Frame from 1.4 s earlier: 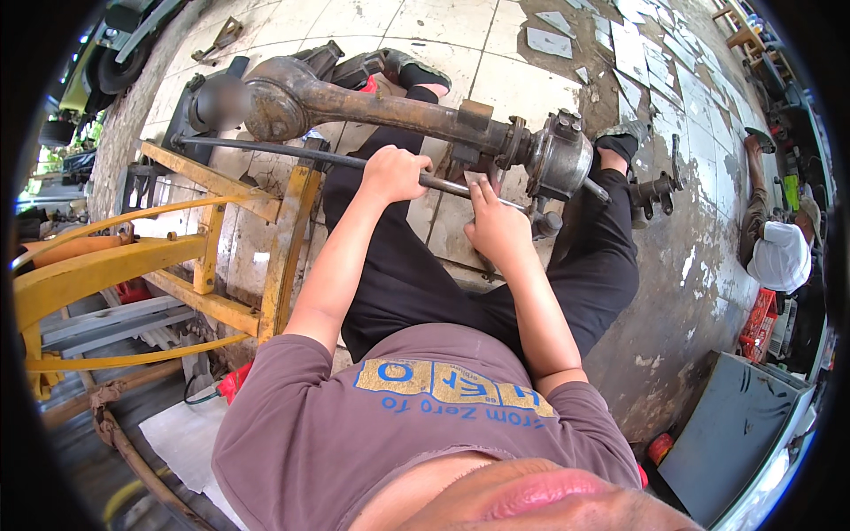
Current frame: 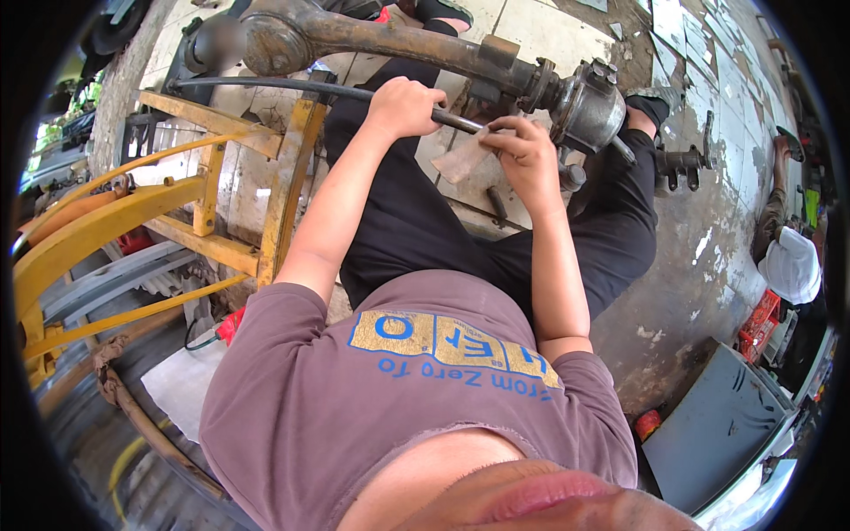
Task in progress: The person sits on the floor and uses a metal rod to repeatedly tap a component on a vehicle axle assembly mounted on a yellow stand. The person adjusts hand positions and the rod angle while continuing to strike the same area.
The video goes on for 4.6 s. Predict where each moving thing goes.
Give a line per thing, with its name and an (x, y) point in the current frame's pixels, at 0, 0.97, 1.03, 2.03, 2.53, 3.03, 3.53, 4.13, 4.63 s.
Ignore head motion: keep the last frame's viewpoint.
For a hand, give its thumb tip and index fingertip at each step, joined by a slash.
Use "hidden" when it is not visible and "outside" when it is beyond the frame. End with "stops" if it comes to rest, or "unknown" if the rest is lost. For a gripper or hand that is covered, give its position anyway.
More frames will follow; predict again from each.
brown sandpaper strip: (464, 157) (475, 128) (474, 126) (474, 122) (467, 108) (470, 120) (472, 119) (473, 122) (464, 119)
right hand: (503, 149)/(486, 139) (490, 158)/(477, 125) (489, 156)/(480, 124) (487, 149)/(479, 118) (485, 145)/(475, 112) (485, 146)/(477, 115) (489, 150)/(478, 119) (490, 153)/(480, 122) (478, 153)/(469, 124)

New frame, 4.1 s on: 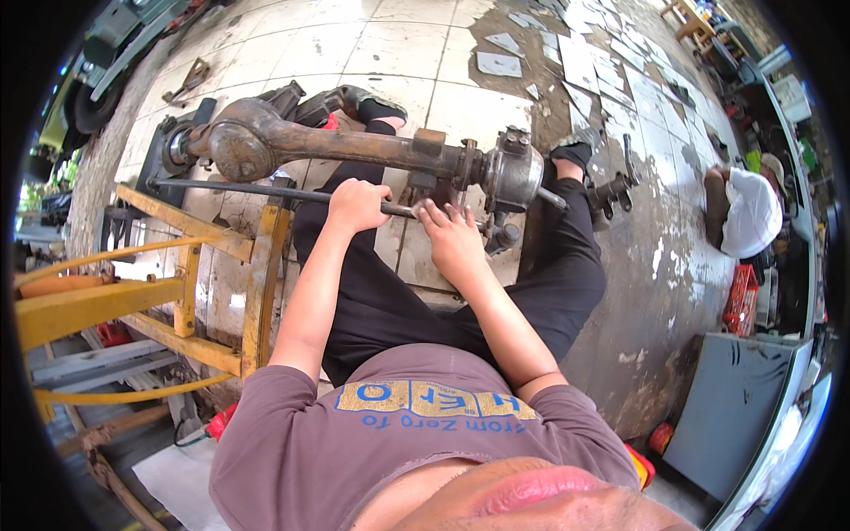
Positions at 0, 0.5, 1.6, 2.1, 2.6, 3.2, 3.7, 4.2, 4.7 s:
right hand: (437, 234)/(424, 208) (427, 235)/(415, 211) (422, 235)/(416, 205) (420, 236)/(416, 205) (424, 227)/(422, 198) (423, 230)/(419, 202) (429, 229)/(423, 203) (426, 235)/(421, 208) (436, 228)/(426, 199)

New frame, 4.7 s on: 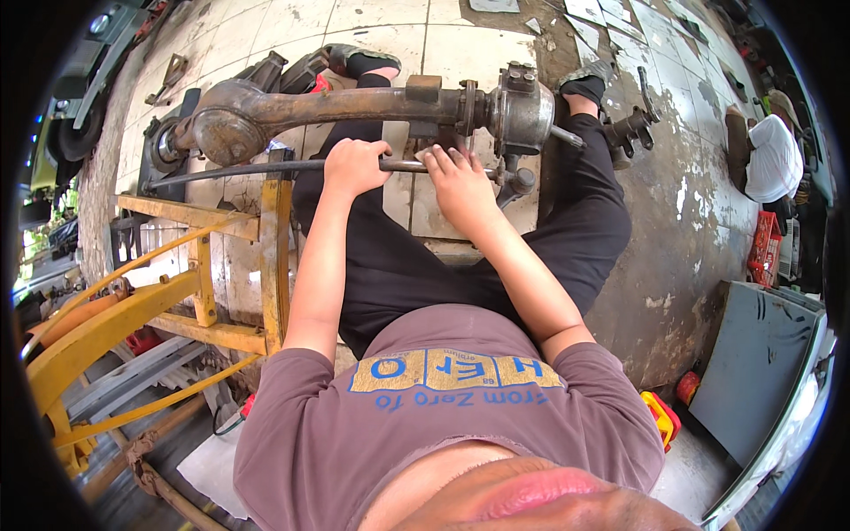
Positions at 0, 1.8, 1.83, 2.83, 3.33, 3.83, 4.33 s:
brown sandpaper strip: (425, 154) (424, 160) (421, 162) (419, 162) (418, 159) (467, 153) (514, 183)
right hand: (443, 181)/(429, 151) (440, 187)/(425, 162) (440, 186)/(424, 160) (439, 183)/(421, 155) (437, 183)/(421, 153) (486, 174)/(473, 151) (522, 200)/(515, 173)

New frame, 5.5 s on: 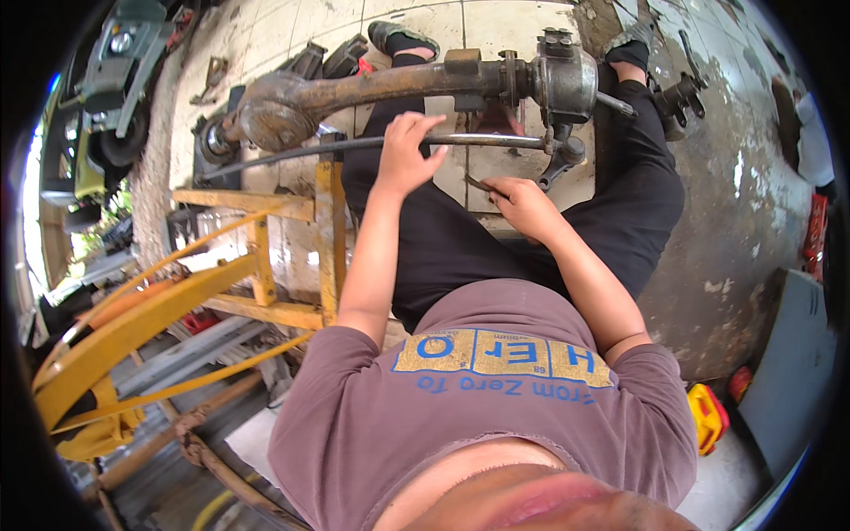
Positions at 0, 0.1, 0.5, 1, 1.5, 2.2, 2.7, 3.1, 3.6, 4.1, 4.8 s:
brown sandpaper strip: (479, 185) (474, 189) (448, 185) (485, 188) (552, 183) (520, 176) (469, 134) (464, 139) (461, 140) (458, 139) (466, 142)
left hand: (444, 150)/(443, 123) (456, 174)/(452, 145) (413, 174)/(407, 167) (453, 221)/(450, 202) (483, 210)/(482, 180) (438, 108)/(434, 108) (444, 114)/(438, 121) (443, 118)/(437, 123) (440, 118)/(434, 123) stops
right hand: (493, 195)/(483, 180) (488, 197)/(479, 184) (487, 204)/(477, 199) (509, 162)/(509, 142) (550, 155)/(548, 141) (516, 179)/(502, 154) (491, 165)/(471, 131) (487, 177)/(464, 131) (476, 180)/(462, 133) (477, 179)/(462, 136) (476, 173)/(463, 129)

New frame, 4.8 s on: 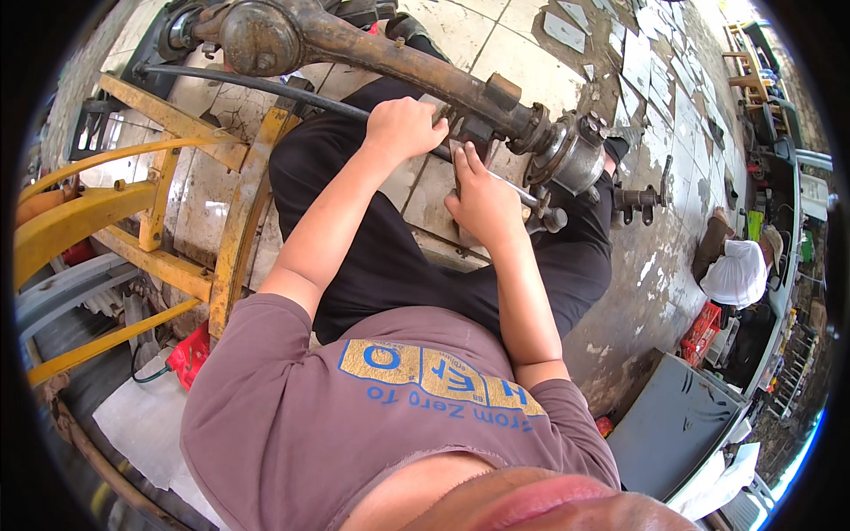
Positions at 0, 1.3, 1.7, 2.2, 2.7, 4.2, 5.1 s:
brown sandpaper strip: (458, 166) (458, 185) (455, 185) (454, 182) (455, 176) (452, 154) (452, 160)

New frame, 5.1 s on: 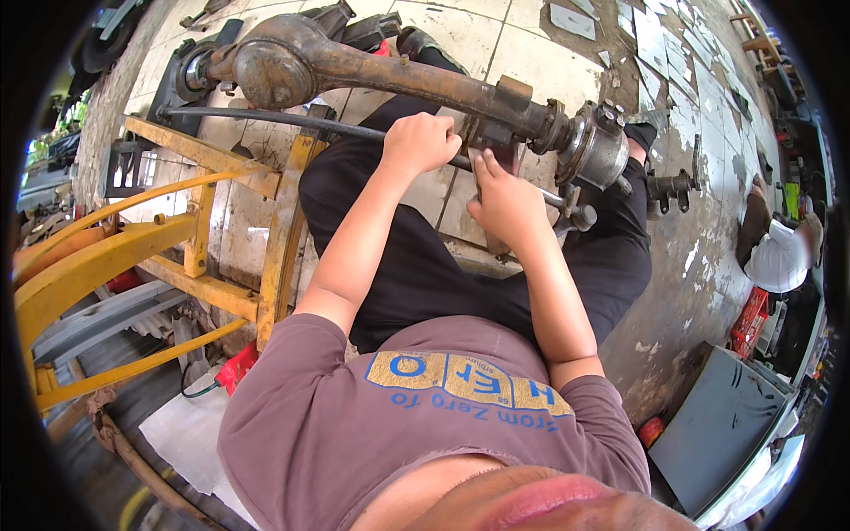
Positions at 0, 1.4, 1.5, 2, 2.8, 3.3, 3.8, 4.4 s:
brown sandpaper strip: (475, 166) (484, 188) (486, 190) (486, 192) (482, 188) (467, 160) (461, 169) (473, 162)
right hand: (477, 207)/(481, 157) (483, 205)/(489, 158) (483, 204)/(490, 158) (484, 205)/(491, 158) (482, 202)/(483, 155) (474, 216)/(475, 165) (465, 220)/(466, 176) (471, 205)/(478, 159)

